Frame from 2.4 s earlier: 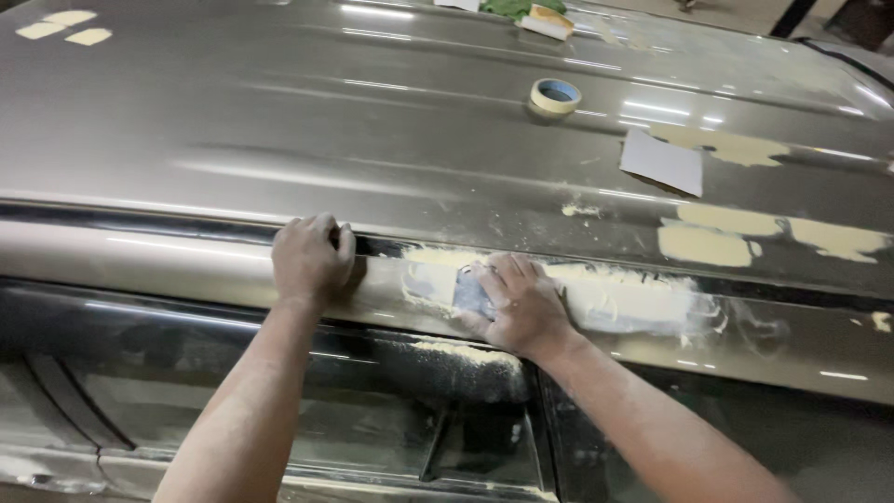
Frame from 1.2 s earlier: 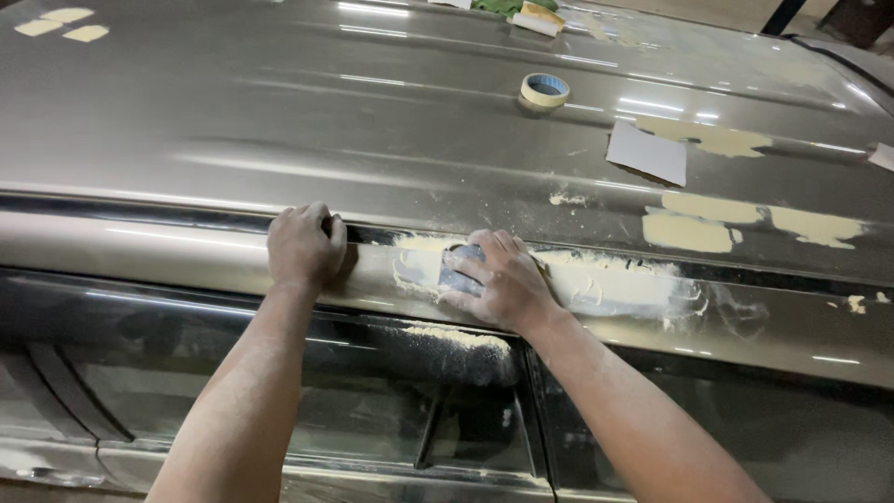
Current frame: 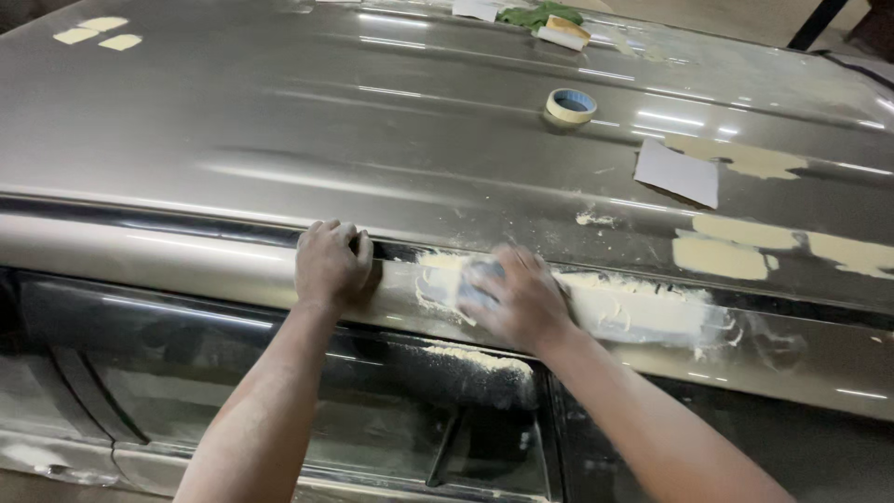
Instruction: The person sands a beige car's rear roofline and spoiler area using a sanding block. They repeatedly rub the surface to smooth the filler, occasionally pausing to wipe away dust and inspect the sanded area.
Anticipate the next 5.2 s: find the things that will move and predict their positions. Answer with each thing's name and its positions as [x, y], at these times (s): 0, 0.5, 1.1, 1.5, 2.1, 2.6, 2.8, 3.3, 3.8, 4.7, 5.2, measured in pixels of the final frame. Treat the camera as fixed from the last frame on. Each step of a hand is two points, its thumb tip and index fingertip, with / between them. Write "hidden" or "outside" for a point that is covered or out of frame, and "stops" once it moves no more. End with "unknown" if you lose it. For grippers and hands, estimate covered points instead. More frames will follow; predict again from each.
gray sanding block: [497, 288] [489, 286] [475, 309] [474, 307] [487, 316] [489, 319] [457, 257] [449, 258] [474, 265] [497, 255] [494, 259]
yellow-backed white sandpaper sheet: [510, 291] [503, 289] [487, 309] [490, 307] [503, 315] [506, 318] [470, 257] [464, 258] [488, 267] [509, 256] [506, 260]
right hand: [463, 312]/[471, 277] [451, 300]/[460, 279] [436, 319]/[448, 292] [434, 323]/[443, 293] [450, 338]/[459, 308] [454, 344]/[470, 316] [428, 273]/[436, 262] [417, 272]/[428, 253] [442, 284]/[455, 262] [463, 268]/[479, 246] [461, 272]/[475, 252]

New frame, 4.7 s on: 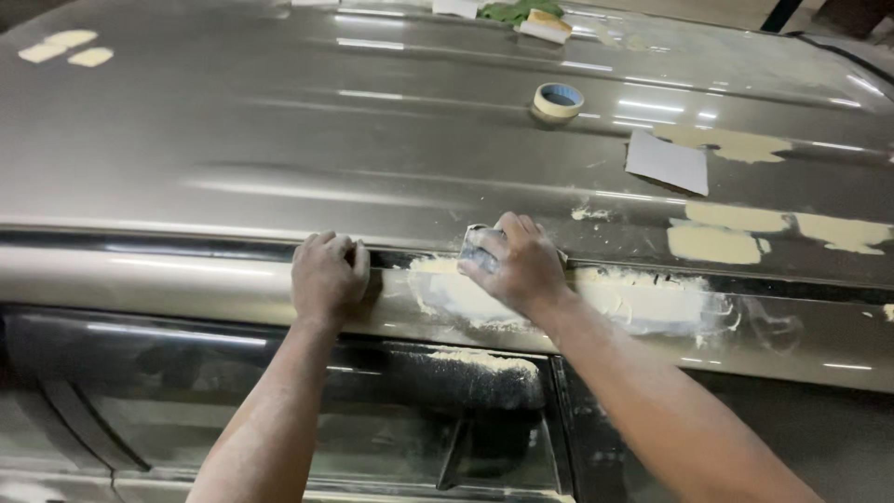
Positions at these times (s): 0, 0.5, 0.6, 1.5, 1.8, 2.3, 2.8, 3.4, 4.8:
gray sanding block: [497, 253] [495, 257] [504, 286] [641, 409] [681, 442] [655, 414] [636, 415] [604, 364] [502, 371]
yellow-backed white sandpaper sheet: [510, 253] [507, 258] [517, 290] [627, 418] [674, 462] [651, 438] [631, 437] [587, 373] [485, 373]
left hand: [360, 244]/[351, 254] [358, 246]/[350, 258] [358, 246]/[350, 259] [527, 346]/[493, 281] [612, 356]/[582, 287] [487, 338]/[460, 277] [478, 298]/[454, 275] [482, 290]/[462, 280] [475, 376]/[484, 353]
right hand: [463, 269]/[478, 245] [462, 272]/[475, 251] [469, 292]/[471, 290] [627, 398]/[627, 379] [677, 427]/[673, 410] [650, 405]/[645, 387] [633, 412]/[631, 394] [591, 361]/[595, 343] [483, 393]/[495, 361]

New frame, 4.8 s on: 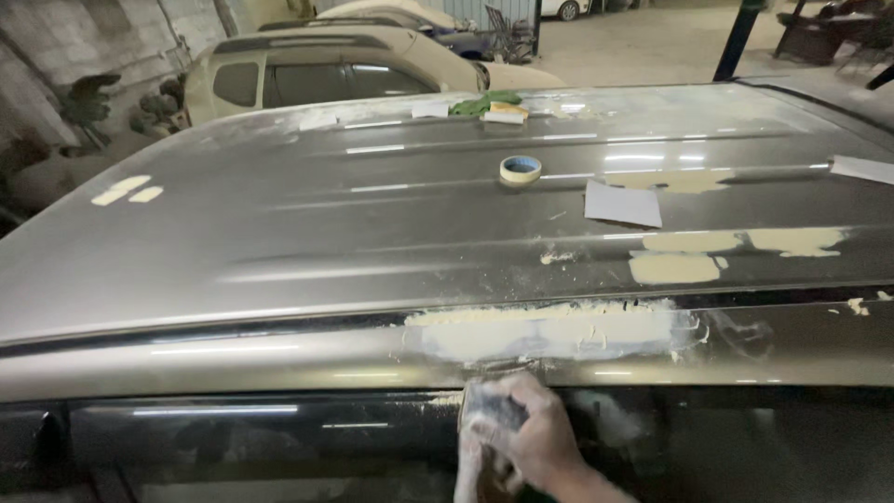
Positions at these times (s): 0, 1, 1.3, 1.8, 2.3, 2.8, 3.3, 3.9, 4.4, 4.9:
gray sanding block: [497, 407] [501, 481] [501, 475] [515, 481] [549, 500] outside outside outside outside outside
yellow-backed white sandpaper sheet: [482, 411] [481, 472] [481, 466] [491, 473] outside [513, 496] outside outside outside outside
left hand: [476, 417]/[484, 395] [466, 475]/[494, 455] [462, 473]/[494, 454] [500, 493]/[518, 461] [485, 491]/[500, 477] outside/[470, 471] outside/[481, 479] outside/[480, 491] outside/[474, 480] outside/[504, 488]
right hand: [477, 425]/[487, 395] outside/[514, 462] outside/[514, 460] outside/[518, 439] outside/[551, 450] outside/[631, 471] outside outside outside/[583, 494] outside/[539, 481]

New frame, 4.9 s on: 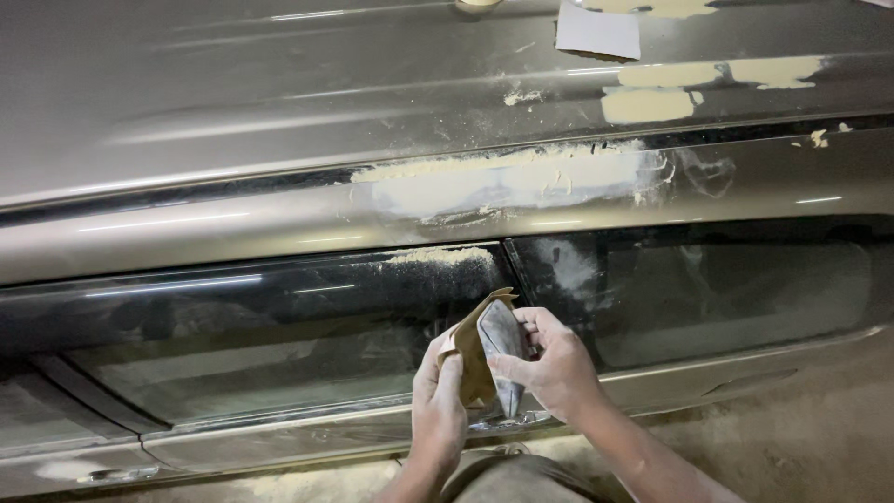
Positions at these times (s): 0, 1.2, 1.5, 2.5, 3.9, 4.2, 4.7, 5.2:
gray sanding block: [503, 349] [522, 351] [519, 351] [490, 340] [464, 208] [455, 201] [453, 198] [443, 193]
yellow-backed white sandpaper sheet: [472, 349] [491, 370] [486, 369] [485, 370] [444, 216] [436, 214] [433, 209] [422, 204]
left hand: [456, 356]/[467, 332] [498, 413]/[502, 339] [492, 418]/[492, 337] [471, 356]/[463, 331] [299, 165]/[288, 163] [289, 174]/[282, 179] stops
right hand: [490, 360]/[501, 323] [516, 331]/[525, 318] [511, 338]/[522, 320] [480, 347]/[485, 320] [439, 209]/[432, 191] [435, 213]/[428, 194] [422, 201]/[421, 189] [408, 192]/[417, 190]

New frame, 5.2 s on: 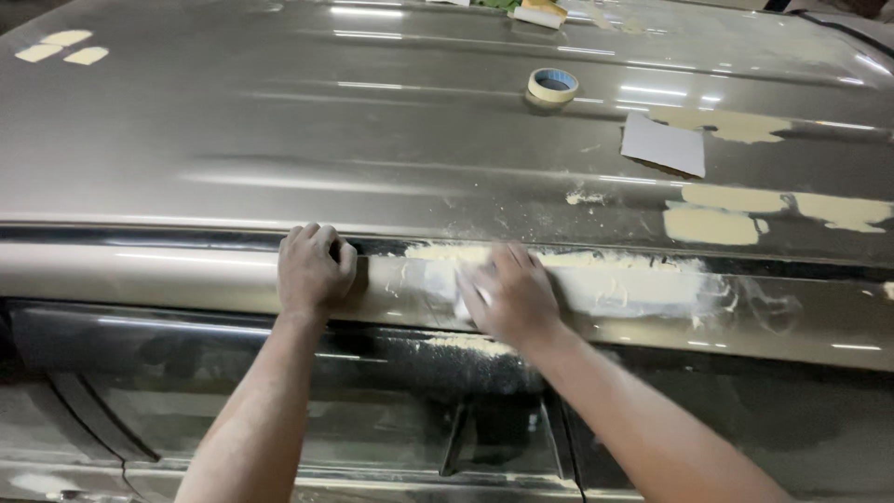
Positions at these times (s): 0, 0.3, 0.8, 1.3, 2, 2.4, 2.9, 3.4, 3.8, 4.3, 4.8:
gray sanding block: [496, 288] [465, 258] [452, 256] [445, 255] [463, 295] [476, 292] [489, 284] [498, 290] [492, 255] [503, 252] [507, 255]
yellow-backed white sandpaper sheet: [472, 295] [445, 263] [431, 260] [422, 261] [439, 306] [454, 298] [465, 289] [474, 297] [469, 258] [480, 255] [484, 258]
right hand: [460, 282]/[470, 280] [437, 248]/[443, 244] [424, 245]/[431, 241] [418, 247]/[423, 241] [434, 297]/[438, 288] [443, 286]/[448, 278] [458, 280]/[462, 272] [469, 285]/[474, 282] [465, 247]/[471, 244] [477, 245]/[481, 236] [481, 243]/[488, 238]

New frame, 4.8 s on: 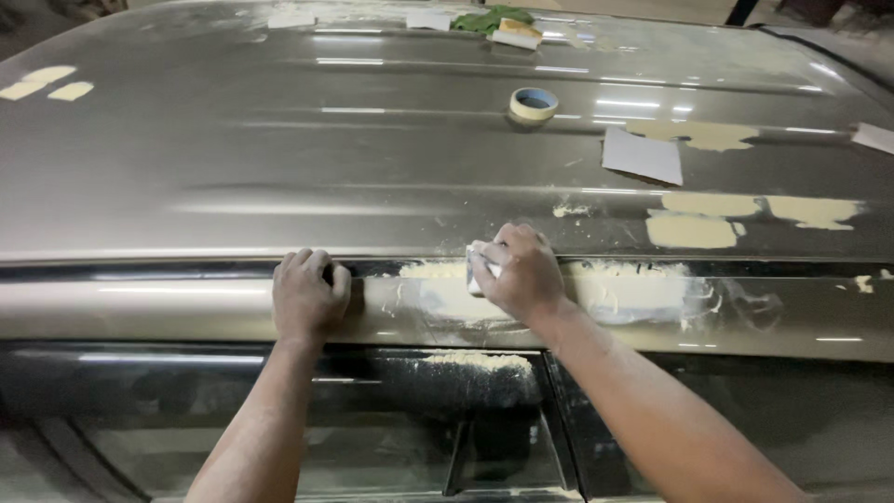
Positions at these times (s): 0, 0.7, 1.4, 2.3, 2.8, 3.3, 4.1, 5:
gray sanding block: [501, 268] [494, 318] [467, 302] [490, 318] [501, 302] [519, 294] [488, 264] [458, 287]
yellow-backed white sandpaper sheet: [479, 272] [470, 324] [446, 309] [468, 323] [479, 307] [497, 298] [466, 269] [437, 294]
right hand: [475, 259]/[482, 253] [464, 311]/[466, 303] [435, 301]/[440, 295] [458, 311]/[457, 301] [470, 296]/[474, 290] [486, 287]/[495, 285] [460, 255]/[466, 249] [432, 291]/[434, 278]

